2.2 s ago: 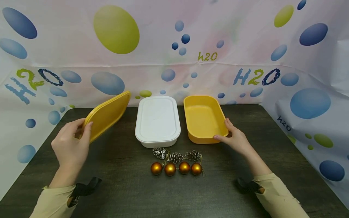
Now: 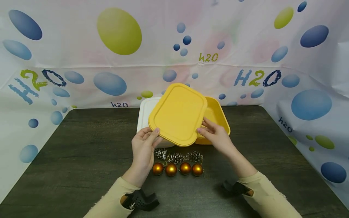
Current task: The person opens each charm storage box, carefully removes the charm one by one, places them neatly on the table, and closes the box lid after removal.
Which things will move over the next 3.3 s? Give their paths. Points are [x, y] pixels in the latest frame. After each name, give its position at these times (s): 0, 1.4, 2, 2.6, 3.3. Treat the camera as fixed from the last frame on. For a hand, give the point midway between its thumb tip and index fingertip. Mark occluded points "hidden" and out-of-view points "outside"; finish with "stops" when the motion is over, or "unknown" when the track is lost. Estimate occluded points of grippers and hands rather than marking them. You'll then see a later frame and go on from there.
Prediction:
yellow plastic lid: [178, 114] [208, 112] [207, 116] stops
left hand: [157, 129] [192, 129] [194, 133] stops
right hand: [200, 123] [227, 114] [227, 118] [225, 119] [224, 120]

